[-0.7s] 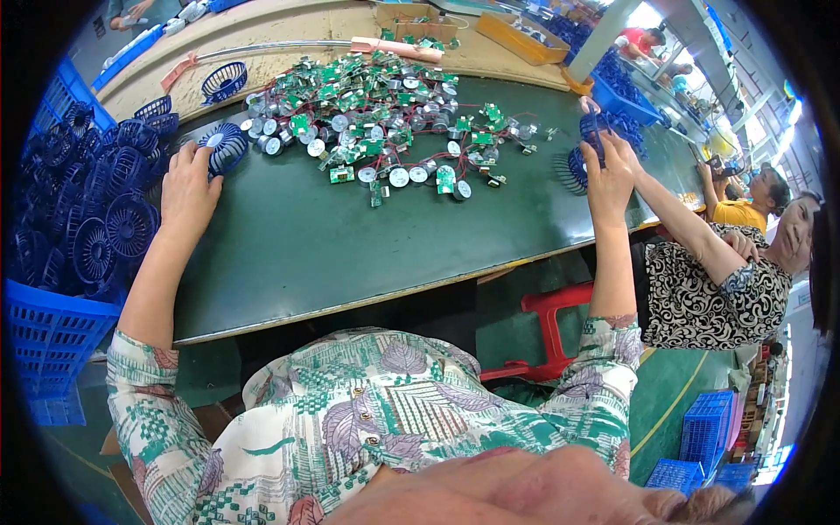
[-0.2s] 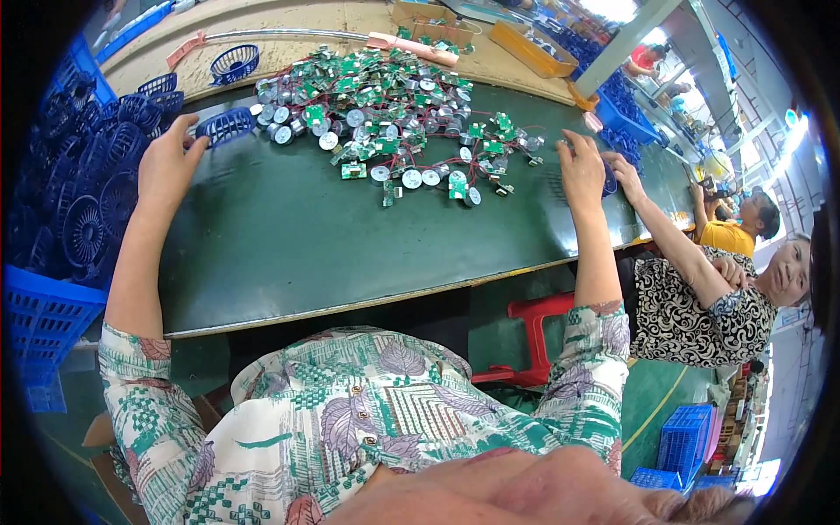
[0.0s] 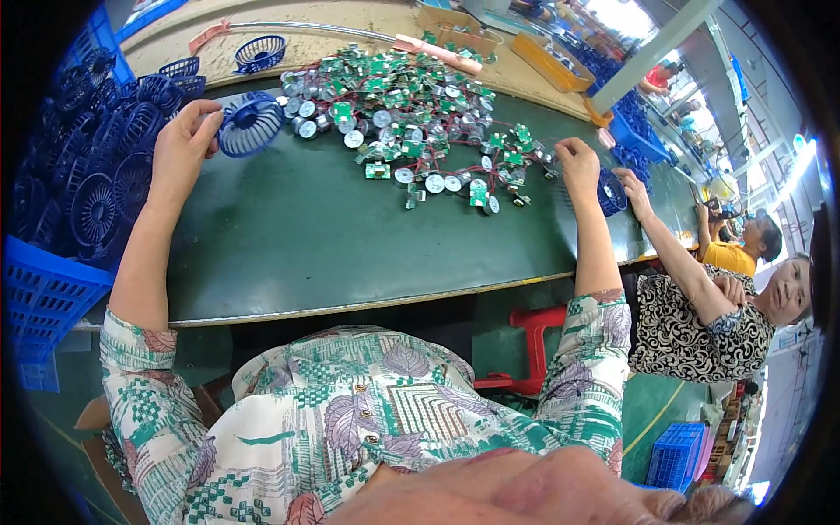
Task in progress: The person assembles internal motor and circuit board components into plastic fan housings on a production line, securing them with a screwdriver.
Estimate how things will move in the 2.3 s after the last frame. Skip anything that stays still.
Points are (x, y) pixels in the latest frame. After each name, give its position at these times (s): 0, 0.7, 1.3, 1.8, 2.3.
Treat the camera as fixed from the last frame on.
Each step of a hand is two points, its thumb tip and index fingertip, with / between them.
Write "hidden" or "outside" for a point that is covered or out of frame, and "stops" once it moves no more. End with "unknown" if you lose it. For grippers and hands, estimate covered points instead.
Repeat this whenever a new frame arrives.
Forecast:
blue plastic fan housing: (251, 125) (323, 222) (298, 246) (336, 267) (351, 277)
small motor wired to green circuit board: (546, 156) (497, 181) (403, 236) (409, 251) (396, 245)
left hand: (220, 113)/(221, 111) (277, 211)/(295, 181) (232, 243)/(249, 234) (291, 277)/(299, 261) (304, 295)/(311, 277)
right hand: (557, 145)/(559, 147) (512, 165)/(512, 167) (394, 250)/(398, 205) (415, 266)/(418, 247) (399, 261)/(406, 235)

